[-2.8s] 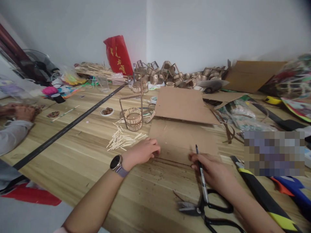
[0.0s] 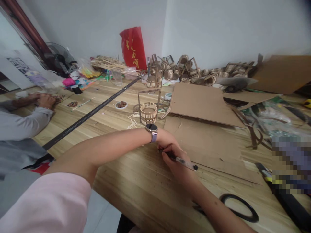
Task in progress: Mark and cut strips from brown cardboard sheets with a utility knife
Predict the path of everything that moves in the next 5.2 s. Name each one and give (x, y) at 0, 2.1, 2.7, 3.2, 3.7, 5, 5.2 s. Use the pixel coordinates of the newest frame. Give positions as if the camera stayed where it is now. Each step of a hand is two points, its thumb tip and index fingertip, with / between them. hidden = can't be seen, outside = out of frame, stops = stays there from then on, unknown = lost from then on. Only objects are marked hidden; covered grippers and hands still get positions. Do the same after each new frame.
black and clear pen: (181, 161) (180, 157) (226, 169) (249, 175) (189, 160) (277, 196) (262, 189)
narrow cardboard strip: (216, 166) (216, 166) (216, 166) (216, 166) (216, 166) (216, 166) (201, 159)
left hand: (171, 153)/(174, 154) (174, 154)/(176, 156) (167, 150)/(184, 156) (167, 150)/(183, 155) (166, 151)/(171, 155) (168, 151)/(183, 153) (175, 148)/(185, 147)
right hand: (164, 152)/(163, 154) (165, 152)/(164, 155) (208, 164)/(209, 171) (220, 168)/(218, 166) (169, 155)/(169, 155) (246, 178)/(242, 181) (239, 172)/(234, 175)

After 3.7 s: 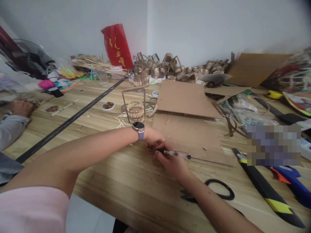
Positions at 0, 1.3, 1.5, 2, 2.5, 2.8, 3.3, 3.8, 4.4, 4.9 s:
black and clear pen: (174, 153) (251, 177) (240, 172) (206, 130) hidden hidden hidden (213, 119) (202, 135) (202, 135)
black and yellow utility knife: (265, 188) (265, 188) (265, 188) (265, 188) (265, 188) (265, 188) (265, 188) (265, 188) (265, 188) outside
narrow cardboard strip: (197, 157) (197, 157) (192, 153) (191, 139) stops
left hand: (156, 147)/(160, 151) (156, 147)/(171, 148) (162, 144)/(172, 142) (153, 153)/(157, 150) (163, 157)/(167, 153) (170, 153)/(174, 153) (168, 156)/(174, 149) (169, 155)/(173, 150) (167, 148)/(167, 142) (169, 153)/(170, 148)
right hand: (157, 151)/(157, 151) (223, 163)/(220, 166) (218, 158)/(215, 161) (210, 132)/(209, 131) (231, 155)/(228, 156) (243, 174)/(240, 179) (211, 130)/(213, 125) (215, 128)/(217, 124) (246, 154)/(255, 162) (253, 167)/(248, 174)

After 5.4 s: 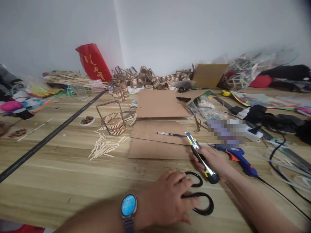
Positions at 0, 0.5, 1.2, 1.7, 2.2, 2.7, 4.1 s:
black and yellow utility knife: (201, 159) (204, 163) (189, 165) (166, 152) (162, 153) stops
black scissors: (190, 193) (183, 195) (165, 201) stops
left hand: (195, 223)/(197, 198) (184, 208)/(180, 206) (159, 166)/(157, 147) (155, 147)/(153, 136) (155, 148)/(153, 137) (155, 148)/(154, 136) (156, 146)/(153, 134)
right hand: (191, 149)/(192, 153) (193, 153)/(192, 154) (183, 158)/(182, 156) (167, 156)/(169, 156) (165, 157)/(166, 156) stops

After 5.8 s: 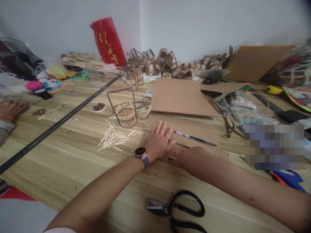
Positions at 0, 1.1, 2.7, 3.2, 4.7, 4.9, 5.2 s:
black and yellow utility knife: (173, 159) (185, 163) (179, 160) (185, 164) (218, 182) (221, 184) (228, 185)
right hand: (184, 158)/(180, 161) (196, 167)/(188, 164) (187, 163)/(184, 162) (192, 166)/(192, 165) (228, 183)/(219, 181) (229, 184)/(218, 179) unknown

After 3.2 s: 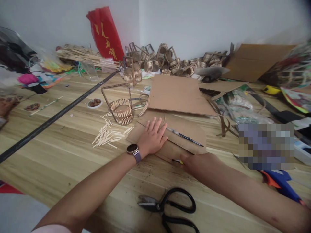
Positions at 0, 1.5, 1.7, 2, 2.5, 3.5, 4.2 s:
black and yellow utility knife: (180, 162) (211, 180) (214, 181) (221, 183) (233, 185) (182, 163) (208, 176)
right hand: (187, 164)/(186, 163) (220, 181)/(212, 178) (221, 182)/(211, 177) unknown

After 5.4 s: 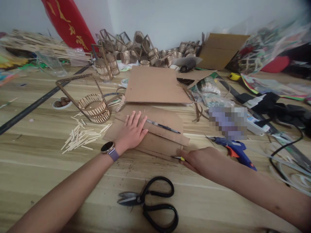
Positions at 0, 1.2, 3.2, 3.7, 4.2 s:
black and yellow utility knife: (182, 159) (202, 164) hidden hidden (193, 158)
brown cardboard sheet: (151, 135) (151, 135) (150, 136) (150, 135) (160, 136)
left hand: (146, 129)/(146, 117) (147, 130)/(145, 117) (119, 130)/(119, 126) (115, 130)/(115, 132) (129, 140)/(126, 144)
right hand: (185, 160)/(182, 158) (201, 164)/(202, 165) unknown

